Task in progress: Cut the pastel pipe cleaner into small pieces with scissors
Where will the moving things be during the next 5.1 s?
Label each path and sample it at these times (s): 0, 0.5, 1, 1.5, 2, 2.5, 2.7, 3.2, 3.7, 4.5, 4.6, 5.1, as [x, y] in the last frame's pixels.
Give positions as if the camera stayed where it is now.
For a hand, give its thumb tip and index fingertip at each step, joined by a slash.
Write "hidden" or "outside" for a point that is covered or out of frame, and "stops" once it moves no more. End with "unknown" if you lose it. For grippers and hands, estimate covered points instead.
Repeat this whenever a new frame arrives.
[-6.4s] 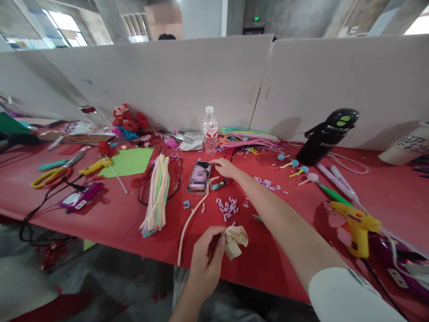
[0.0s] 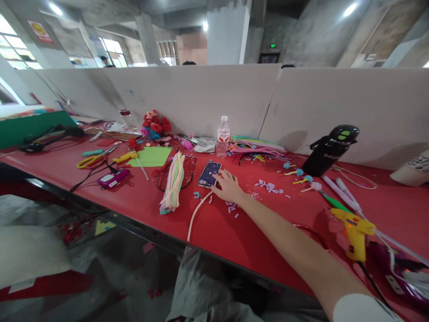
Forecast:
scissors with yellow and red handles: [310, 233] [310, 233] [310, 233] [310, 233] [310, 233] [310, 233] [310, 233] [302, 233] [311, 218] [329, 191] stops
right hand: [211, 188]/[212, 176] [206, 192]/[204, 188] [205, 194]/[201, 185] [213, 180]/[210, 174] [211, 179]/[209, 171] [276, 203]/[269, 191] [315, 237]/[304, 224] [311, 250]/[305, 237] unknown

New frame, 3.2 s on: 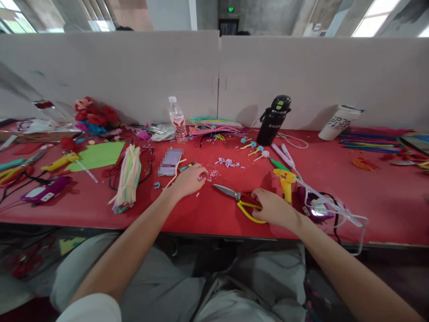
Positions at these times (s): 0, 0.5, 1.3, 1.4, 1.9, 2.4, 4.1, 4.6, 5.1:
scissors with yellow and red handles: [241, 199] [245, 185] [252, 160] [252, 159] [251, 160] [253, 158] [253, 151] [232, 166] [230, 169]
small pastel pink pipe cleaner piece: hidden hidden hidden hidden hidden hidden [215, 157] [208, 146] [209, 150]
left hand: [204, 178]/[207, 177] [209, 179]/[209, 180] [204, 179]/[207, 181] [203, 179]/[205, 180] [206, 180]/[207, 181] [199, 178]/[200, 178] [212, 157]/[211, 159] [208, 149]/[205, 147] [209, 151]/[204, 148]

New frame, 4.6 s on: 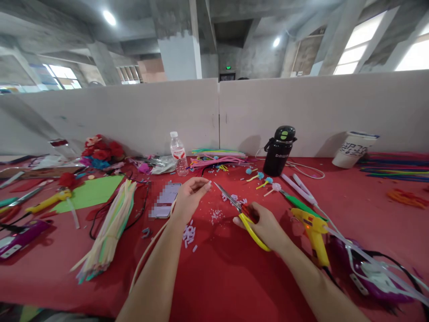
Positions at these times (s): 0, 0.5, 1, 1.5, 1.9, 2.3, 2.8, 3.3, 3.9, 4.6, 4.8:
left hand: [210, 186]/[208, 183] [212, 189]/[207, 184] [214, 192]/[209, 186] [215, 188]/[217, 193] [217, 189]/[218, 194] [216, 189]/[217, 193] [208, 188]/[208, 196] [208, 190]/[206, 199] stops
right hand: [237, 220]/[250, 218] [234, 224]/[249, 221] [234, 224]/[250, 223] [238, 218]/[254, 226] [237, 221]/[252, 229] [236, 221]/[253, 230] [238, 221]/[255, 223] stops

